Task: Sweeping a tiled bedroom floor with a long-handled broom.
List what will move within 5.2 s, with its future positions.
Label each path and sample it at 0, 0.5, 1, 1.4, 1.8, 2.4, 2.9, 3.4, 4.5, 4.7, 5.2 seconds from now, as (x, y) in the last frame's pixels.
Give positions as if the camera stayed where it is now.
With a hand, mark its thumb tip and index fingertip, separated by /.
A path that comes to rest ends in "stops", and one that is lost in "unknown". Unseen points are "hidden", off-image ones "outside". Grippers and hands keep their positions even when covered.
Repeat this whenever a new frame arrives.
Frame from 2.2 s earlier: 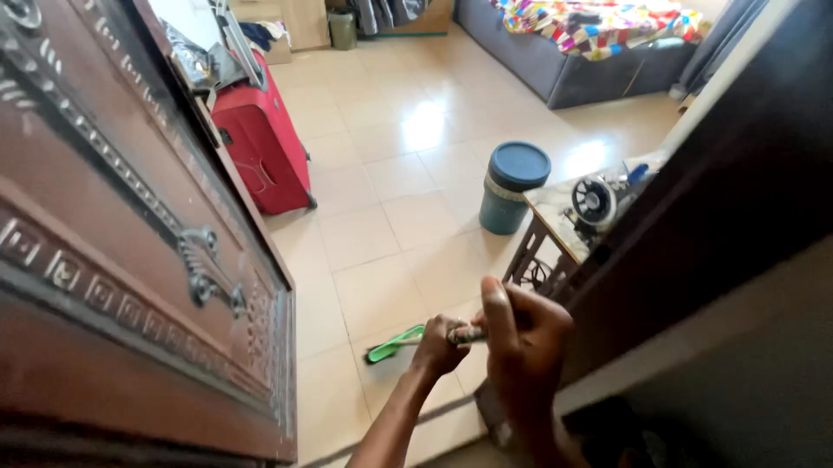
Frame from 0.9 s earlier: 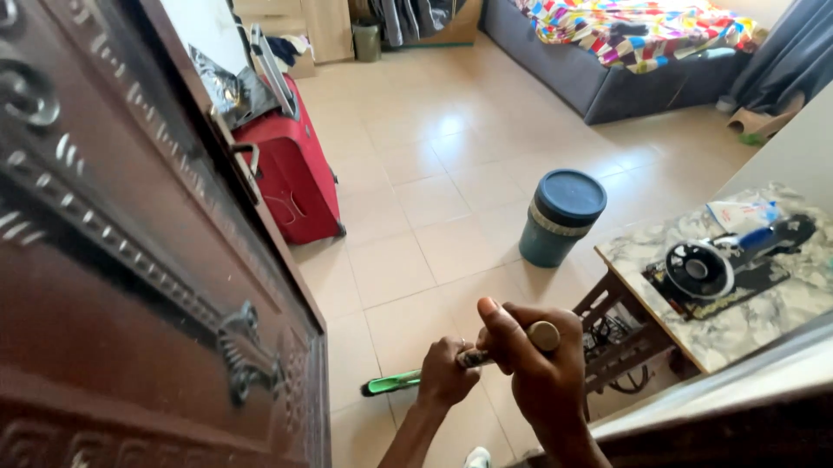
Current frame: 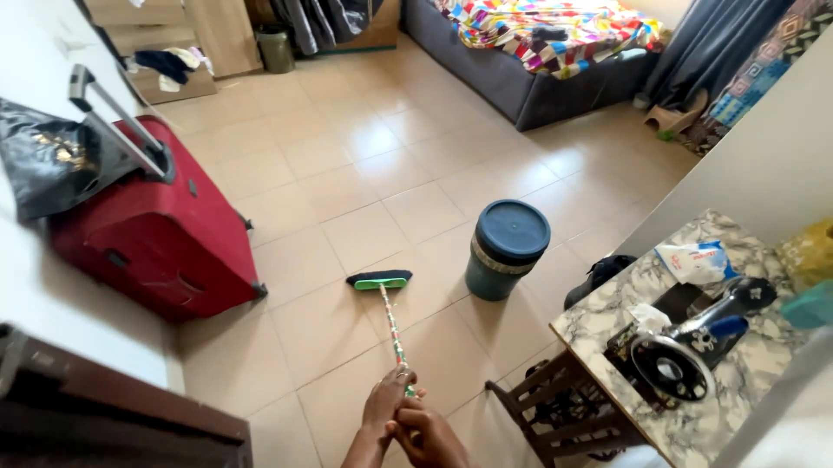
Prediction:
green broom with floral handle: (396, 341) (391, 215) (384, 126) (377, 76) (375, 18) outside outside outside outside outside outside
left hand: (415, 388)/(411, 381) (391, 234)/(402, 237) (400, 158)/(396, 157) (387, 107)/(383, 109) (384, 49)/(380, 48) outside outside outside outside outside outside
right hand: (389, 426)/(402, 433) (373, 218)/(378, 228) (374, 122)/(379, 126) (365, 74)/(371, 78) outside outside outside outside outside outside outside

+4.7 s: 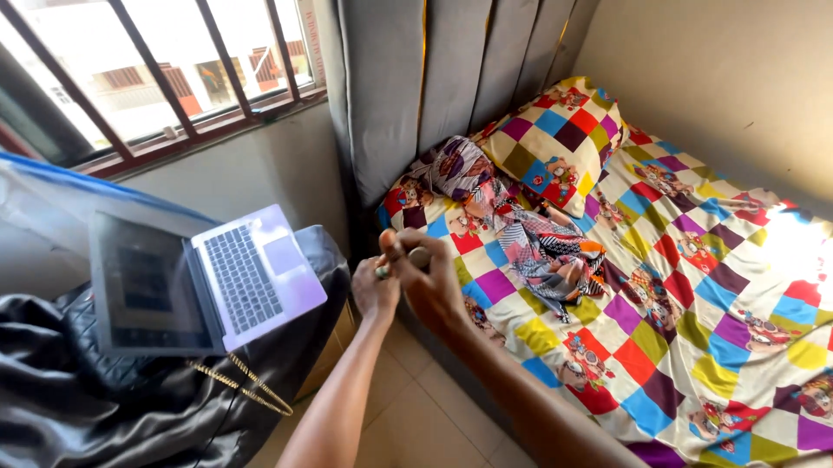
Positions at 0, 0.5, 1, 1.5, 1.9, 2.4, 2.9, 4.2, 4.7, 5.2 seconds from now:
green broom with floral handle: (383, 272) (375, 235) (362, 240) (382, 285) (416, 319) (479, 334) outside outside outside outside
left hand: (392, 257)/(387, 267) (368, 247)/(363, 245) (375, 246)/(370, 247) (394, 291)/(391, 290) (430, 318)/(425, 327) (491, 340)/(478, 340) (474, 457)/(466, 456) outside outside outside
right hand: (385, 237)/(387, 264) (337, 233)/(354, 239) (341, 214)/(349, 231) (372, 261)/(385, 283) (409, 284)/(430, 316) (464, 257)/(485, 307) outside outside outside outside

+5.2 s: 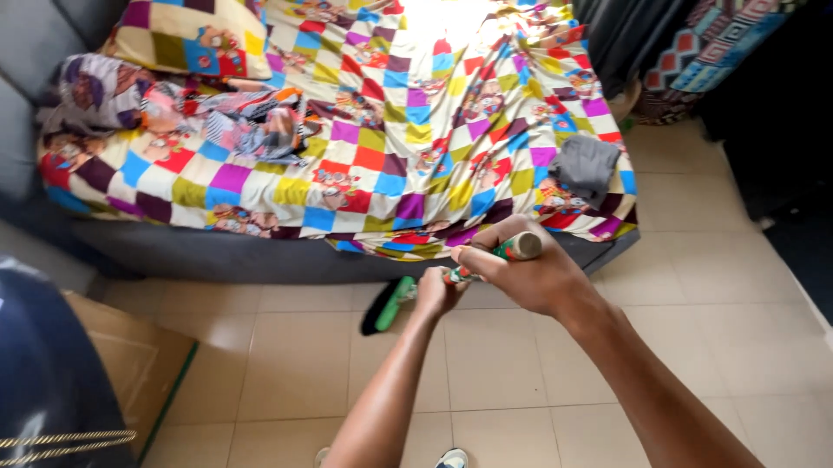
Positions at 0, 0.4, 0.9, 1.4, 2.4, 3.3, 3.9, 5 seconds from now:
green broom with floral handle: (453, 277) (547, 253) (482, 306) (643, 260) (672, 355) (628, 227) (754, 180) (750, 201)
left hand: (471, 281)/(455, 284) (535, 262)/(517, 265) (468, 311)/(459, 309) (629, 278)/(594, 275) (695, 319)/(684, 297) (606, 254)/(593, 253) (714, 230)/(689, 230) (699, 242)/(680, 240)
right hand: (459, 255)/(472, 273) (630, 174)/(615, 191) (536, 284)/(545, 311) (714, 184)/(716, 204) (679, 266)/(745, 290) (689, 169)/(720, 198) outside outside

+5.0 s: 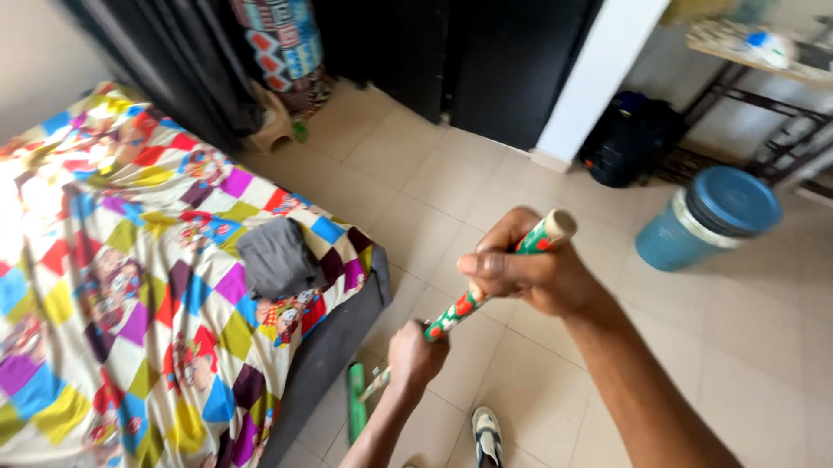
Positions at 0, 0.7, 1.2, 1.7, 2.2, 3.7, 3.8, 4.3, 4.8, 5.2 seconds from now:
green broom with floral handle: (440, 326) (512, 295) (451, 446) outside outside outside outside hidden outside hidden
left hand: (441, 329)/(427, 335) (507, 293)/(497, 294) (420, 375)/(422, 396) outside outside outside outside outside outside outside
right hand: (467, 264)/(520, 285) (522, 288)/(549, 303) outside outside unknown

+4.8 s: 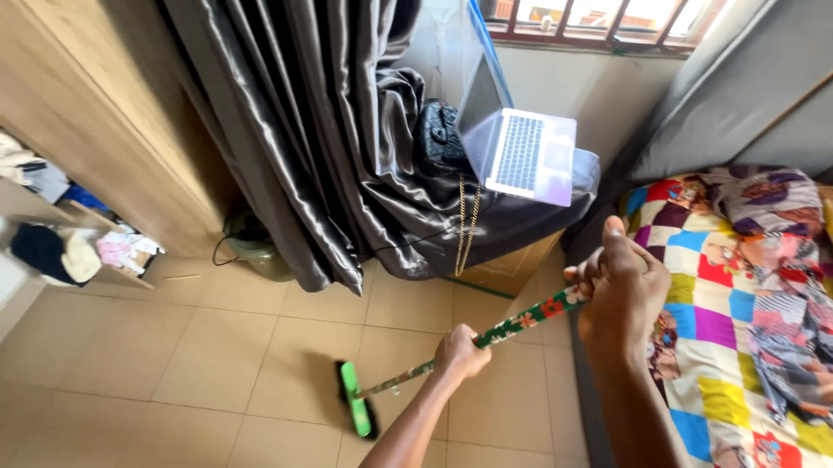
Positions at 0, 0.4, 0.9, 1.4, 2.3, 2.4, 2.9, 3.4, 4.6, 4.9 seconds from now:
green broom with floral handle: (485, 339) (525, 315) (469, 258) (307, 194) (307, 248) (345, 247) (388, 288) (313, 383) outside outside
left hand: (484, 345)/(477, 348) (536, 325)/(519, 340) (493, 286)/(476, 292) (352, 218)/(345, 228) (342, 268)/(334, 284) (383, 265)/(372, 282) (421, 293)/(412, 304) (346, 357)/(343, 376) (229, 463)/outside (233, 444)/(236, 454)
right hand: (617, 219)/(608, 268) (697, 206)/(669, 270) (474, 159)/(469, 198) (247, 70)/(261, 119) (349, 72)/(357, 113) (386, 67)/(395, 121) (398, 175)/(395, 217) (362, 244)/(357, 289) outside outside

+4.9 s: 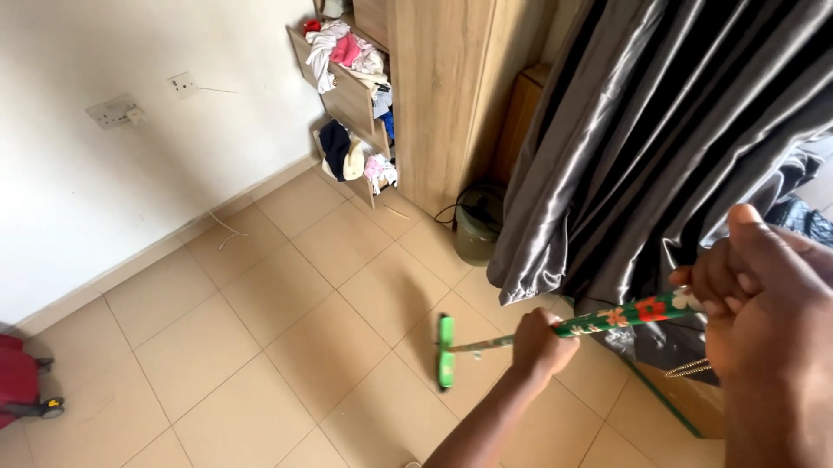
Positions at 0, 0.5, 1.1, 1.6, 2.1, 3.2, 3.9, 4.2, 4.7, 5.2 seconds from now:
green broom with floral handle: (564, 329) (438, 323) (502, 254) (551, 208) (519, 161) (531, 142) (484, 101) (456, 94) (380, 94) (346, 82)
left hand: (566, 326)/(562, 335) (454, 324)/(442, 336) (518, 270)/(511, 279) (537, 236)/(536, 237) (512, 197)/(510, 202) (540, 175)/(532, 180) (494, 137)/(492, 143) (467, 131)/(463, 134) (388, 129)/(388, 135) (373, 120)/(370, 131)
right hand: (751, 217)/(761, 298) (518, 233)/(519, 283) (616, 133)/(614, 181) (633, 98)/(636, 135) (638, 36)/(641, 64) (552, 54)/(544, 66) outside/(535, 30) outside/(471, 26) outside/(436, 5) outside

